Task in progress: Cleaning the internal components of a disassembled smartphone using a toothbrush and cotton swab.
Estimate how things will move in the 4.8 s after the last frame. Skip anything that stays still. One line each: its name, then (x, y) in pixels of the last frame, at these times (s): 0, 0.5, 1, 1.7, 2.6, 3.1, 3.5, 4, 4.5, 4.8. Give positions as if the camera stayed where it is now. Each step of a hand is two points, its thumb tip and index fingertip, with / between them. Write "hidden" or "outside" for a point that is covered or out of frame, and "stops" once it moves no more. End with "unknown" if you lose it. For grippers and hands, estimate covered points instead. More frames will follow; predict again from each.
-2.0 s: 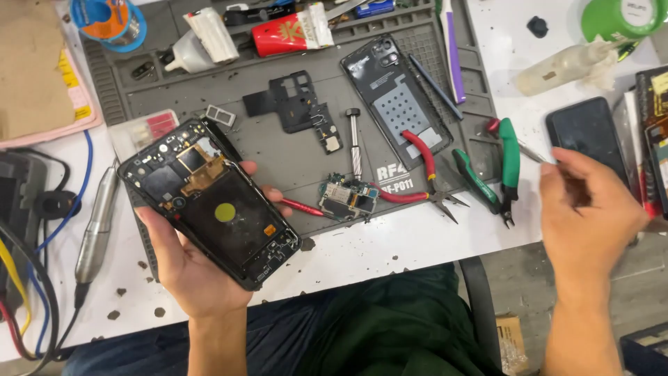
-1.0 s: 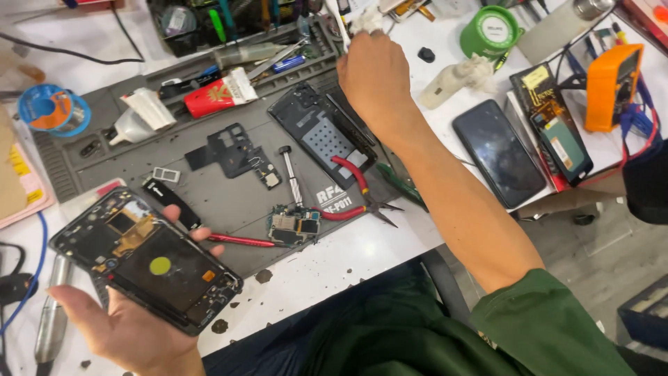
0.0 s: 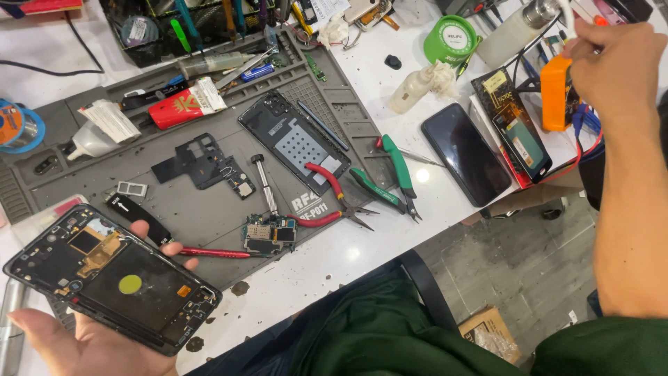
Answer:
disassembled black smartphone chassis: (115, 278) (115, 280) (143, 278) (151, 281) (200, 282) (195, 277) (180, 277) (135, 289) (105, 304) (127, 300)
white and purple toothbrush: (572, 31) (581, 29) (370, 238) (293, 263) (287, 202) (298, 212) (302, 217) (296, 278) (281, 307) (295, 289)
left hand: (21, 317)/(112, 224) (17, 321)/(94, 219) (70, 287)/(162, 230) (81, 286)/(152, 232) (140, 267)/(214, 235) (132, 266)/(200, 228) (115, 279)/(192, 235) (62, 304)/(135, 235) (27, 330)/(97, 254) (41, 314)/(140, 249)
right hand: (589, 44)/(578, 31) (587, 37)/(586, 22) (349, 254)/(344, 235) (291, 282)/(259, 284) (254, 224)/(241, 229) (281, 226)/(259, 236) (279, 243)/(270, 238) (279, 303)/(266, 295) (263, 333)/(249, 322) (272, 315)/(262, 312)

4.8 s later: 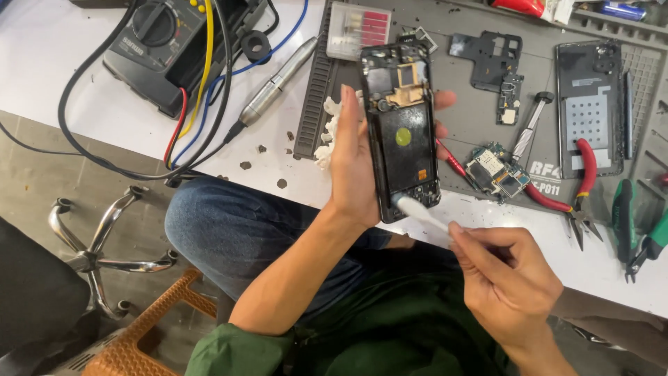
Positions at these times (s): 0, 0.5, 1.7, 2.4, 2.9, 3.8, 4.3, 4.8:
disassembled black smartphone chassis: (401, 132) (431, 158) (445, 185) (444, 177) (430, 160) (356, 135) (390, 142) (377, 143)
white and purple toothbrush: (459, 234) (474, 212) (507, 187) (503, 186) (470, 229) (406, 231) (472, 199) (411, 210)
left hand: (346, 90)/(448, 98) (406, 103)/(469, 133) (444, 143)/(463, 139) (442, 126)/(481, 175) (408, 108)/(469, 144) (309, 128)/(376, 101) (352, 114)/(415, 105) (331, 122)/(411, 112)
right hand: (455, 239)/(459, 230) (479, 211)/(452, 215) (461, 196)/(509, 222) (540, 168)/(477, 181) (501, 219)/(444, 224) (408, 236)/(408, 221) (473, 198)/(478, 187) (413, 219)/(413, 199)

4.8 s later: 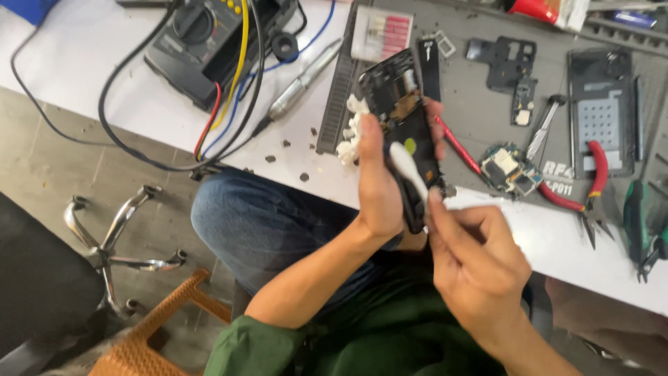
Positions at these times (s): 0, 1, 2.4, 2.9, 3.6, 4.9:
disassembled black smartphone chassis: (405, 139) (399, 135) (443, 163) (454, 172) (449, 179) (494, 179)
white and purple toothbrush: (432, 205) (435, 215) (488, 184) (494, 210) (493, 168) outside
small dark adhesive strip: hidden hidden hidden hidden (452, 154) outside
left hand: (363, 117)/(437, 111) (362, 117)/(421, 103) (417, 112)/(485, 139) (413, 110)/(505, 175) (411, 124)/(484, 189) (517, 155)/(498, 158)
right hand: (433, 214)/(435, 194) (439, 232)/(440, 211) (500, 194)/(484, 177) (504, 229)/(488, 208) (460, 160)/(471, 148) outside

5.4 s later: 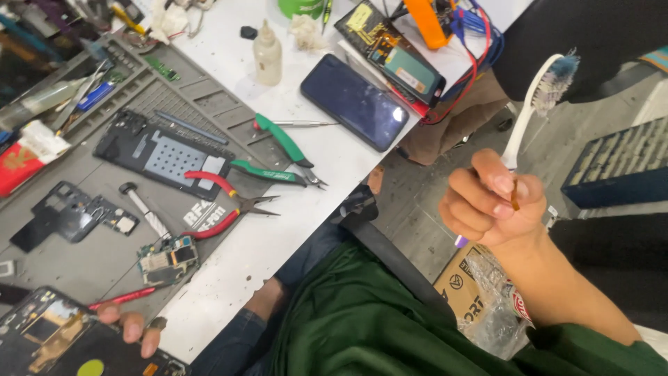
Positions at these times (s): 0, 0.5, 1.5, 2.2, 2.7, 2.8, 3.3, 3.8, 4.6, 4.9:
white and purple toothbrush: (509, 157) (527, 129) (197, 291) (217, 314) (205, 293) (200, 267) (204, 262) (211, 282) (209, 291) (204, 271)
right hand: (516, 195)/(503, 192) (518, 170)/(507, 168) (194, 319)/(169, 319) (225, 295)/(195, 333) (199, 282)/(176, 297) (204, 261)/(178, 284) (220, 251)/(180, 284) (198, 276)/(177, 293) (210, 277)/(177, 304) (205, 262)/(176, 293)

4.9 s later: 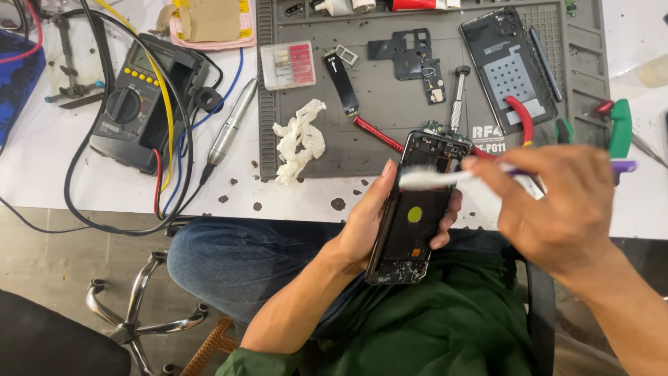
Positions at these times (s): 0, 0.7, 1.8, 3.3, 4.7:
disassembled black smartphone chassis: (416, 208) (400, 202) (393, 198) (409, 213) (412, 211)
white and purple toothbrush: (509, 171) (549, 162) (471, 235) (519, 175) (496, 188)
left hand: (394, 159)/(461, 184) (383, 172)/(416, 139) (357, 159)/(431, 165) (388, 174)/(448, 187) (386, 161)/(451, 187)
right hand: (516, 166)/(467, 167) (549, 160)/(538, 146) (460, 237)/(449, 220) (472, 198)/(463, 176) (464, 181)/(458, 170)

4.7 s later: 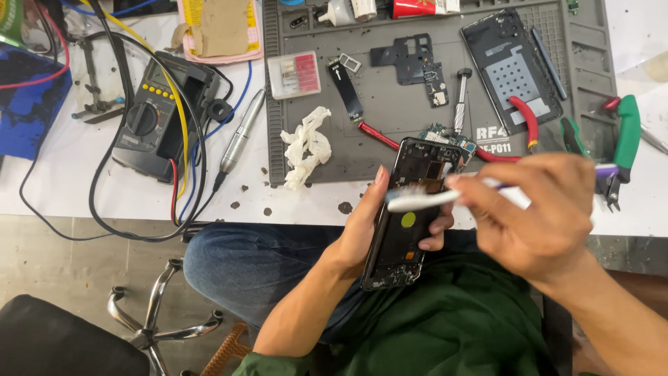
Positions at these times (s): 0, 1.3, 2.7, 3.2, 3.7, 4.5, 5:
white and purple toothbrush: (493, 188) (501, 191) (522, 155) (505, 171) (511, 161) (538, 140) (517, 171)
left hand: (385, 165)/(449, 189) (389, 170)/(454, 193) (370, 167)/(462, 187) (368, 168)/(464, 191) (362, 169)/(462, 192) (353, 168)/(458, 187) (354, 169)/(446, 181)
right hand: (461, 182)/(455, 171) (473, 191)/(462, 172) (482, 161)/(483, 146) (462, 190)/(467, 171) (474, 179)/(470, 162) (503, 155)/(499, 140) (476, 173)/(478, 158)

